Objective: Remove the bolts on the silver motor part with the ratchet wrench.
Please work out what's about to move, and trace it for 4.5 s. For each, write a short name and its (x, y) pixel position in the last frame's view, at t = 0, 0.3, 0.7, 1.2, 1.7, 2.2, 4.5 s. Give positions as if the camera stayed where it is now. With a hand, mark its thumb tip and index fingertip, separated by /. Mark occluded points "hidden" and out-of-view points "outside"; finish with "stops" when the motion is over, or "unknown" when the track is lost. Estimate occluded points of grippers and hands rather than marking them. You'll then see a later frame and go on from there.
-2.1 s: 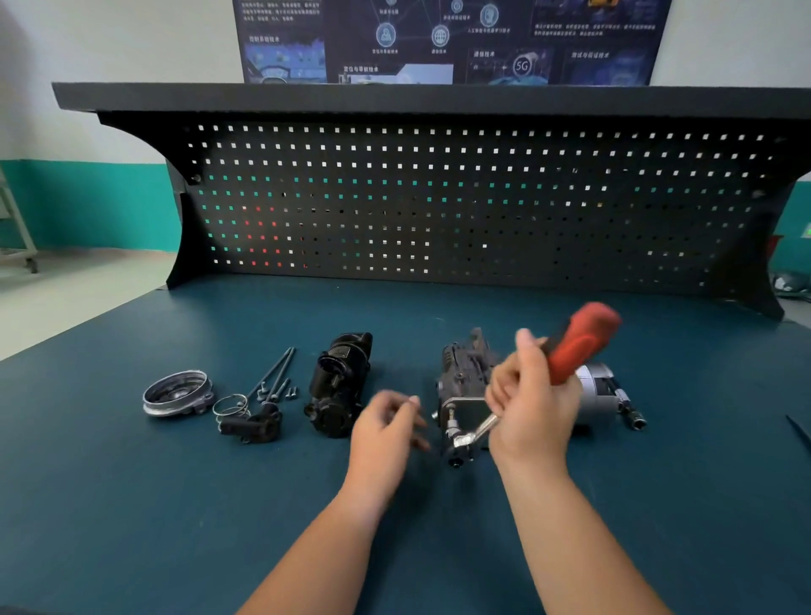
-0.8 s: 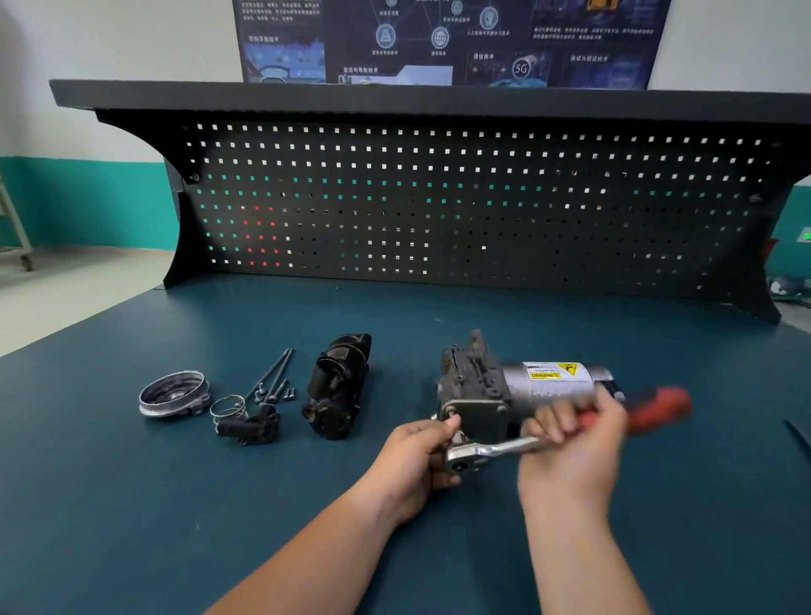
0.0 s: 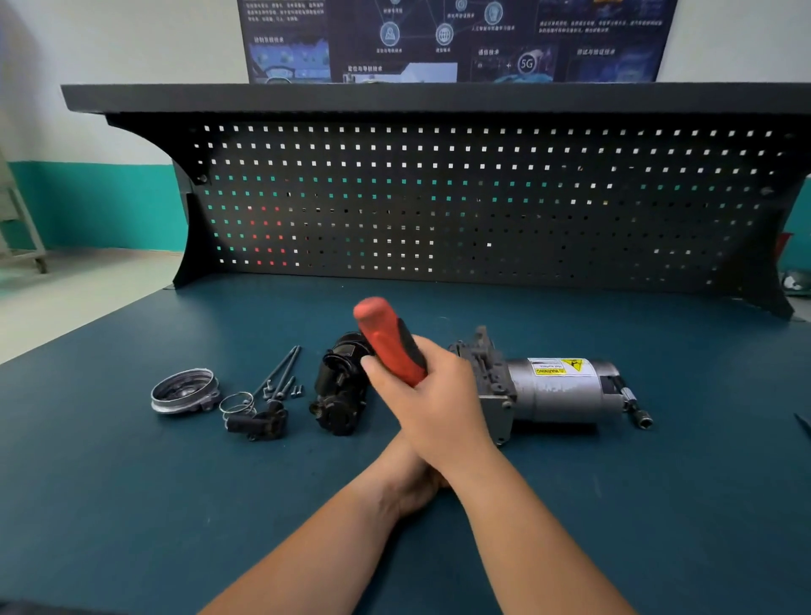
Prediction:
ratchet wrench with red handle: (416, 378) (558, 404) (546, 401) (566, 418) (565, 429) (565, 441) (447, 370)
left hand: (471, 427)/(478, 430) (469, 417)/(477, 438) (470, 420)/(480, 442) (472, 424)/(490, 448) (475, 415)/(484, 440) (472, 411)/(481, 436) (450, 421)/(456, 431)
right hand: (363, 357)/(380, 372) (564, 355)/(566, 386) (543, 355)/(546, 385) (581, 376)/(576, 402) (587, 384)/(579, 407) (594, 403)/(584, 421) (404, 349)/(422, 370)

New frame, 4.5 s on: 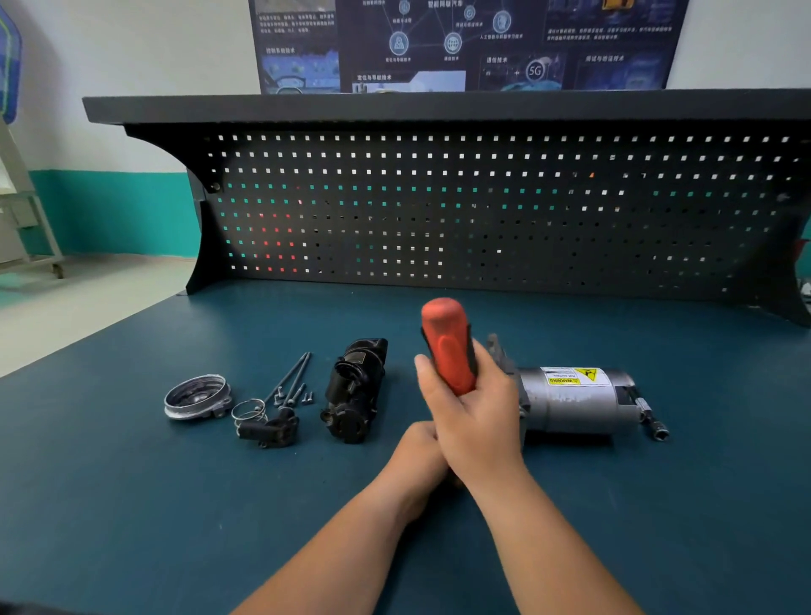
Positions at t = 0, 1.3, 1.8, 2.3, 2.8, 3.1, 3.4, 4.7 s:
ratchet wrench with red handle: (461, 380) (558, 394) (475, 366) (474, 377) (536, 383) (406, 382) (469, 374) (578, 442)
left hand: (462, 430)/(469, 441) (483, 428)/(488, 450) (473, 441)/(494, 451) (453, 448)/(467, 449) (481, 432)/(495, 449) (474, 442)/(493, 447) (489, 446)/(493, 451) (480, 426)/(495, 449)
right hand: (418, 359)/(435, 380) (547, 354)/(558, 385) (434, 354)/(448, 362) (435, 356)/(439, 367) (507, 345)/(520, 358) (367, 379)/(373, 389) (427, 348)/(437, 373) (594, 405)/(595, 426)

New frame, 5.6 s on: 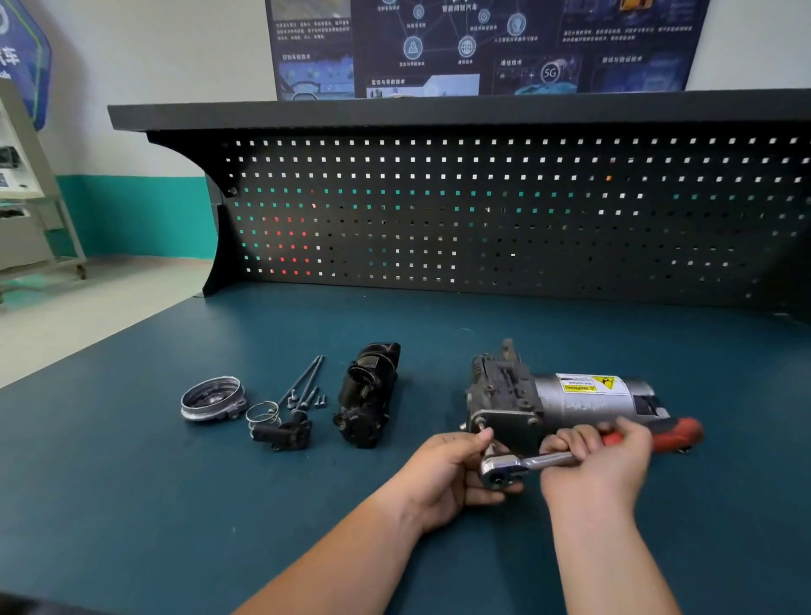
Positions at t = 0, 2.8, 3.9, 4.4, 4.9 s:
ratchet wrench with red handle: (588, 450) (485, 384) (523, 397) (530, 379) (487, 386)
left hand: (496, 437)/(507, 459) (476, 451)/(485, 456) (505, 460)/(502, 459) (493, 449)/(505, 461) (502, 459)/(507, 456)
right hand: (604, 414)/(607, 436) (443, 360)/(448, 373) (492, 357)/(495, 367) (500, 342)/(506, 350) (453, 362)/(463, 369)

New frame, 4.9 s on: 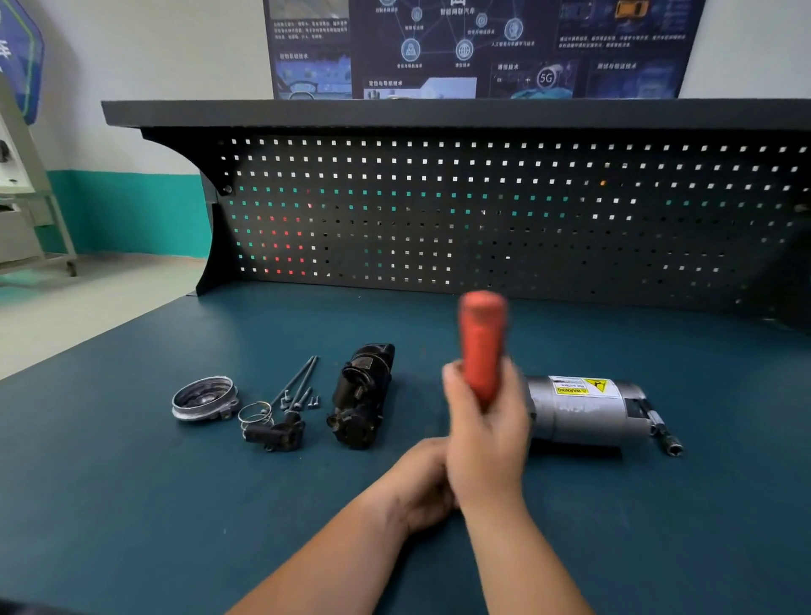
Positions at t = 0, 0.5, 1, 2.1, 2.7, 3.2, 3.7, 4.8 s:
ratchet wrench with red handle: (482, 388) (560, 403) (504, 383) (537, 391) (444, 376) (574, 427) (430, 368) (409, 379)
left hand: (495, 461)/(501, 458) (489, 445)/(500, 461) (489, 457)/(493, 461) (488, 458)/(489, 470) (480, 459)/(491, 462) (483, 438)/(483, 452) (485, 453)/(492, 461) (489, 443)/(482, 448)
right hand: (447, 364)/(457, 371) (538, 346)/(559, 367) (464, 343)/(473, 356) (513, 342)/(513, 347) (395, 349)/(416, 362) (615, 369)/(600, 391) (380, 346)/(409, 360) (363, 356)/(389, 369)

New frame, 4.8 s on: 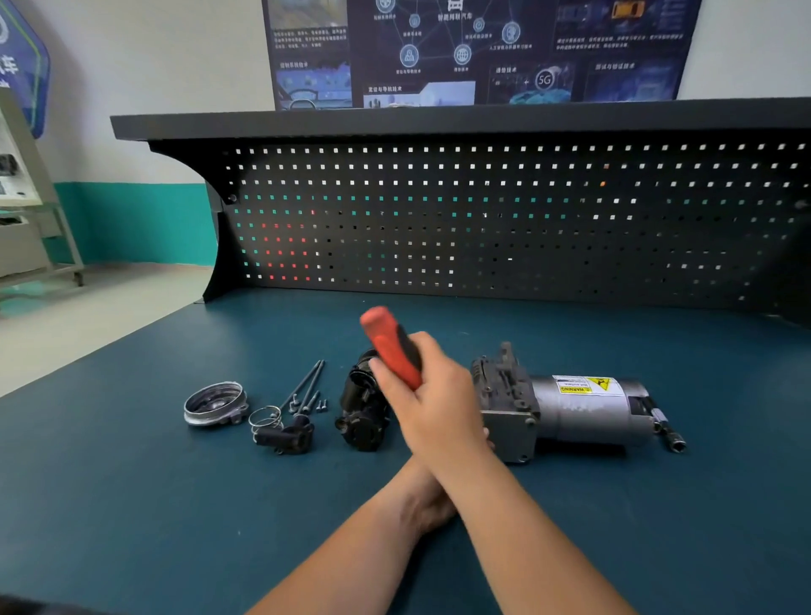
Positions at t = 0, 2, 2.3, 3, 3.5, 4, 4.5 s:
ratchet wrench with red handle: (416, 380) (414, 377) (462, 374) (440, 369) (587, 443) (460, 385) (582, 435)
right hand: (371, 359)/(395, 372) (375, 356)/(398, 360) (428, 342)/(445, 346) (397, 341)/(421, 352) (621, 402)/(623, 413) (422, 352)/(440, 365) (612, 391)/(611, 409)

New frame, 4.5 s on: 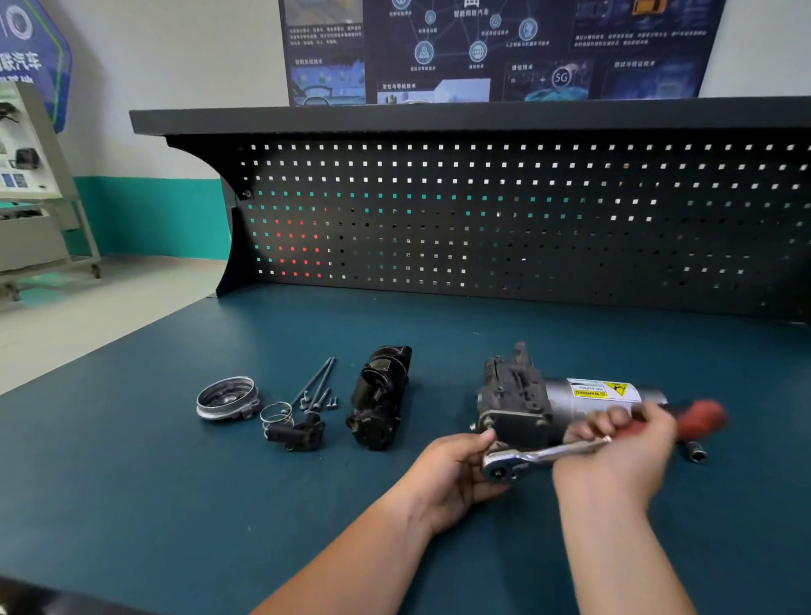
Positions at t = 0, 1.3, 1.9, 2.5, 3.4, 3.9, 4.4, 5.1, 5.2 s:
ratchet wrench with red handle: (601, 443) (587, 411) (548, 393) (617, 461) (769, 485) (762, 487) stops
left hand: (495, 438)/(507, 447) (502, 439)/(514, 453) (492, 434)/(498, 443) (466, 417)/(501, 436) (799, 577)/(751, 527) (572, 460)/(587, 475) (488, 405)/(490, 436) (364, 441)/(369, 448) (356, 447)/(360, 454)
right hand: (632, 398)/(631, 417) (578, 373)/(600, 377) (528, 353)/(536, 359) (629, 427)/(638, 446) (739, 425)/(747, 446) (632, 404)/(626, 390) (486, 422)/(478, 439) (365, 443)/(344, 427) (358, 449)/(336, 430)

